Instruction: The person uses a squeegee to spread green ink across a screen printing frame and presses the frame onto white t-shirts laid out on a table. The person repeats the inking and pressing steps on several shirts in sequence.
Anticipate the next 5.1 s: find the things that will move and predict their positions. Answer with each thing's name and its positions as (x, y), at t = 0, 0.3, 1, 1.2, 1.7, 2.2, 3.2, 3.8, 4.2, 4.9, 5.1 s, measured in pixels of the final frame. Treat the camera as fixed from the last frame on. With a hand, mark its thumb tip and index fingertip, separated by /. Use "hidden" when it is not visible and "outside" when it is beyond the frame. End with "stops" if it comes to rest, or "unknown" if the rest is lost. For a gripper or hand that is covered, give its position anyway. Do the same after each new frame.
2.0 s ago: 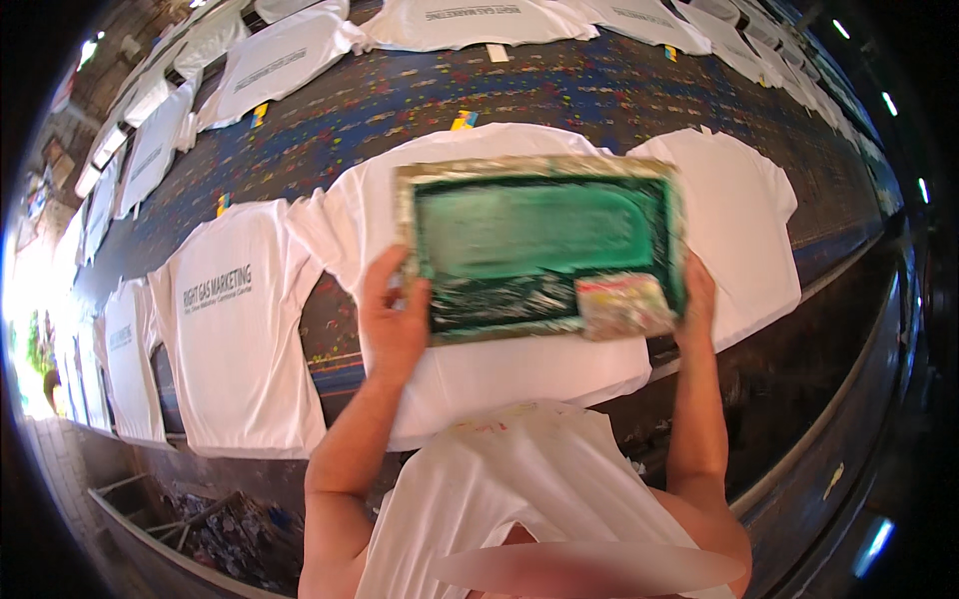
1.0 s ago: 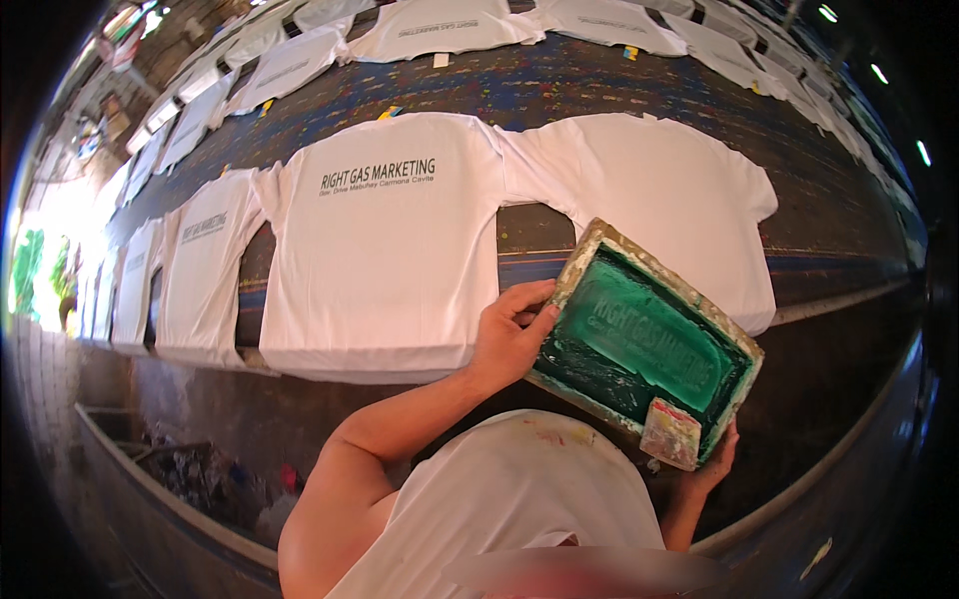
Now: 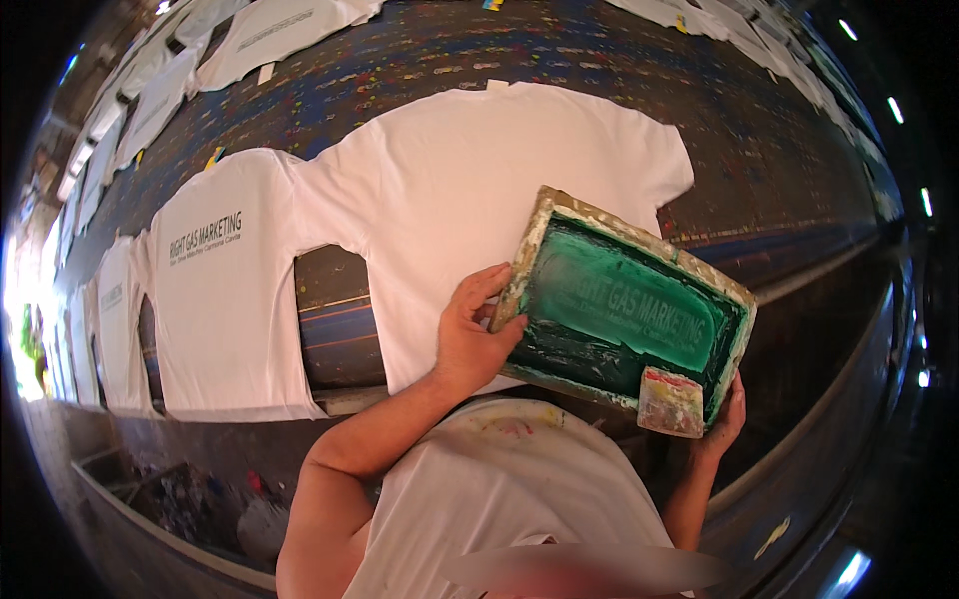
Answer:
wooden screen printing frame with green ink: (623, 308) (590, 304) (532, 246) (531, 245) (530, 236) (534, 227) (529, 225) (529, 217) (527, 216) (526, 225) (527, 224)
small paint-stained squeegee: (670, 403) (662, 370) (615, 302) (616, 301) (623, 293) (624, 287) (600, 270) (598, 262) (598, 265) (602, 277) (603, 280)
left hand: (518, 321)/(508, 273) (463, 342)/(438, 299) (413, 302)/(388, 264) (412, 303)/(388, 266) (431, 297)/(404, 259) (438, 288)/(413, 250) (406, 267)/(384, 233) (406, 257)/(383, 223) (405, 259)/(384, 226) (403, 268)/(382, 235) (401, 270)/(380, 236)
right hand: (743, 390)/(731, 361) (725, 321)/(713, 301) (677, 252)/(666, 238) (677, 251)/(666, 235) (687, 246)/(676, 233) (692, 242)/(679, 226) (656, 226)/(651, 211) (653, 220)/(651, 204) (654, 223)/(651, 208) (658, 231)/(654, 215) (659, 234)/(655, 217)

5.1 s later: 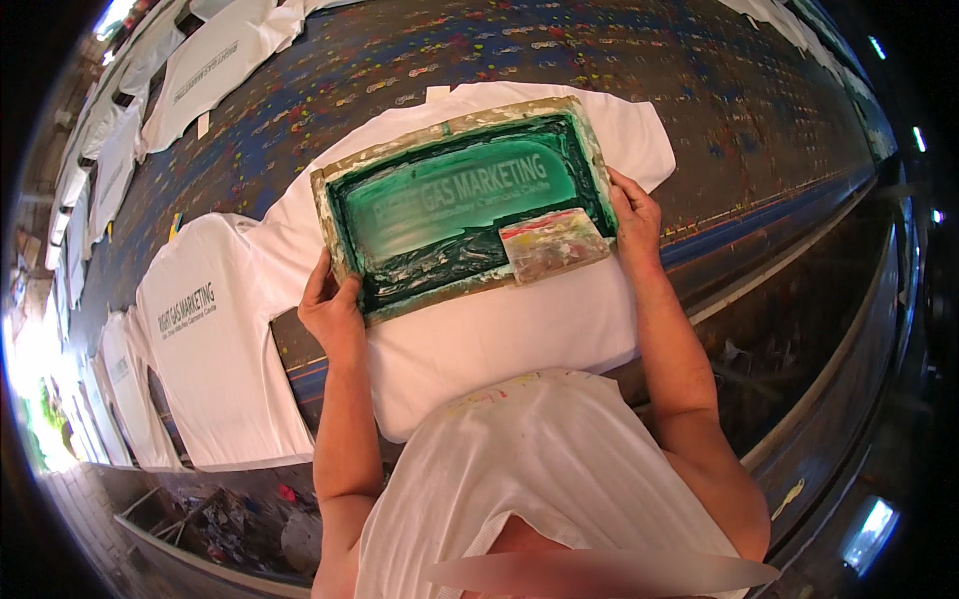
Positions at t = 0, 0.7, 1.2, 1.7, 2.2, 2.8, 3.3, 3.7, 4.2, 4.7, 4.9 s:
wooden screen printing frame with green ink: (465, 204) (461, 198) (442, 189) (458, 196) (457, 197) (448, 202) (461, 206) (468, 209) (462, 212) (467, 203) (458, 208)
small paint-stained squeegee: (553, 246) (546, 243) (541, 234) (536, 224) (410, 195) (427, 266) (464, 201) (509, 164) (534, 210) (537, 216) (558, 165)
left hand: (353, 275)/(328, 246) (377, 291)/(316, 255) (382, 304)/(315, 256) (400, 303)/(326, 256) (416, 304)/(336, 248) (418, 313)/(340, 252) (412, 317)/(335, 255) (408, 319)/(333, 258) (406, 323)/(332, 262) (364, 187)/(354, 156) (382, 146)/(378, 139)
right hand: (609, 186)/(603, 169) (590, 250)/(586, 218) (561, 266)/(550, 252) (567, 226)/(546, 213) (445, 190)/(417, 181) (467, 265)/(428, 257) (508, 198)/(469, 190) (544, 156)/(519, 146) (570, 214)/(544, 208) (577, 222)/(553, 200) (580, 194)/(571, 169)

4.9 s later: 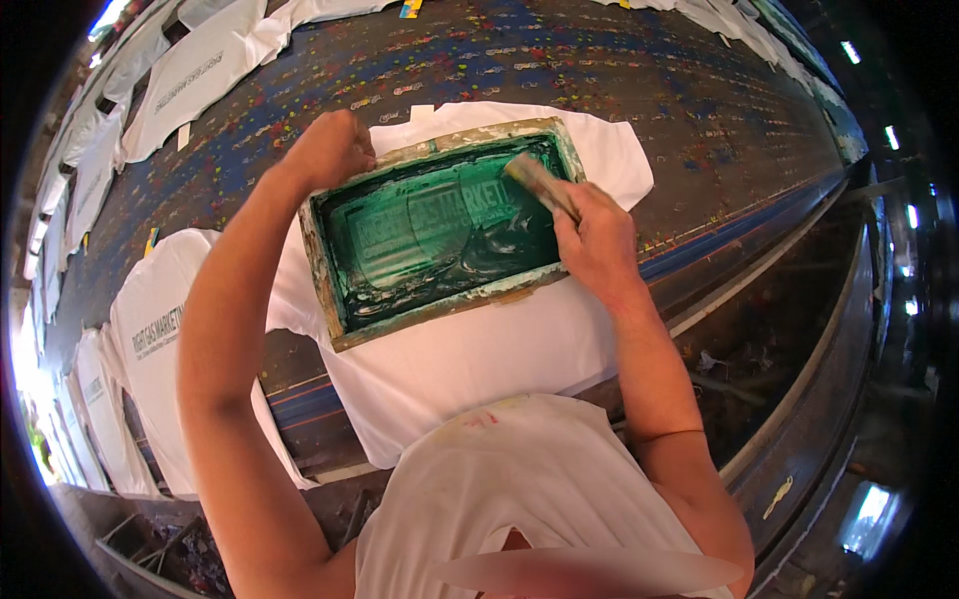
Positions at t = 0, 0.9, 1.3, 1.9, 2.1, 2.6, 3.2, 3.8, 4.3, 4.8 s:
small paint-stained squeegee: (544, 186) (400, 211) (403, 298) (396, 272) (405, 301) (371, 235) (529, 210) (504, 230) (388, 253) (393, 234)
left hand: (366, 165)/(363, 158) (384, 163)/(378, 142) (385, 166)/(379, 141) (382, 171)/(378, 137) (383, 171)/(381, 130) (368, 169)/(364, 134) (347, 184)/(338, 157) (360, 175)/(353, 146) (378, 162)/(370, 128) (372, 169)/(365, 130)
right hand: (565, 215)/(557, 190) (430, 242)/(411, 205) (449, 292)/(410, 281) (442, 269)/(401, 261) (449, 293)/(411, 285) (404, 200)/(370, 214) (554, 178)/(531, 195) (537, 217)/(509, 208) (431, 242)/(392, 237) (424, 195)/(394, 210)

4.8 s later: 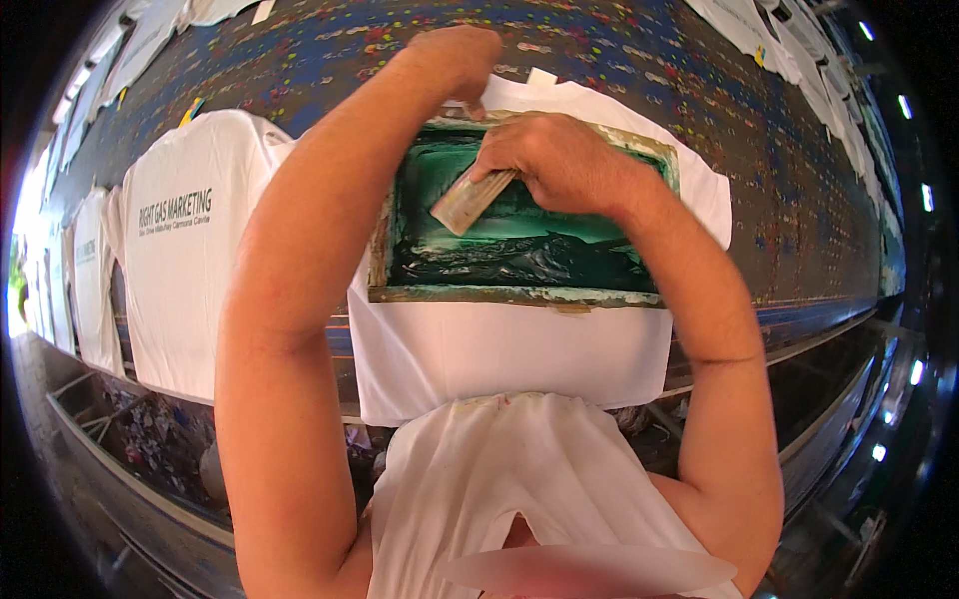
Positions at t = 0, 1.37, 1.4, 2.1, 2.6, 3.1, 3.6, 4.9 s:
wooden screen printing frame with green ink: (524, 210) (532, 205) (535, 211) (678, 418) (743, 414) (819, 340) (832, 277) (839, 235)
small paint-stained squeegee: (474, 196) (595, 289) (600, 296) (658, 500) (736, 481) (812, 394) (831, 307) (839, 252)
left hand: (467, 114)/(473, 71) (373, 229)/(367, 194) (378, 231)/(367, 193) (630, 425)/(621, 379) (717, 415)/(717, 378) (783, 348)/(784, 324) (817, 281)/(810, 258) (831, 242)/(828, 230)
right hand: (522, 169)/(485, 172) (676, 254)/(673, 234) (681, 261)/(676, 241) (697, 507)/(701, 480) (767, 484)/(761, 463) (792, 481)/(801, 474) (788, 463)/(797, 456) (823, 362)/(826, 357)

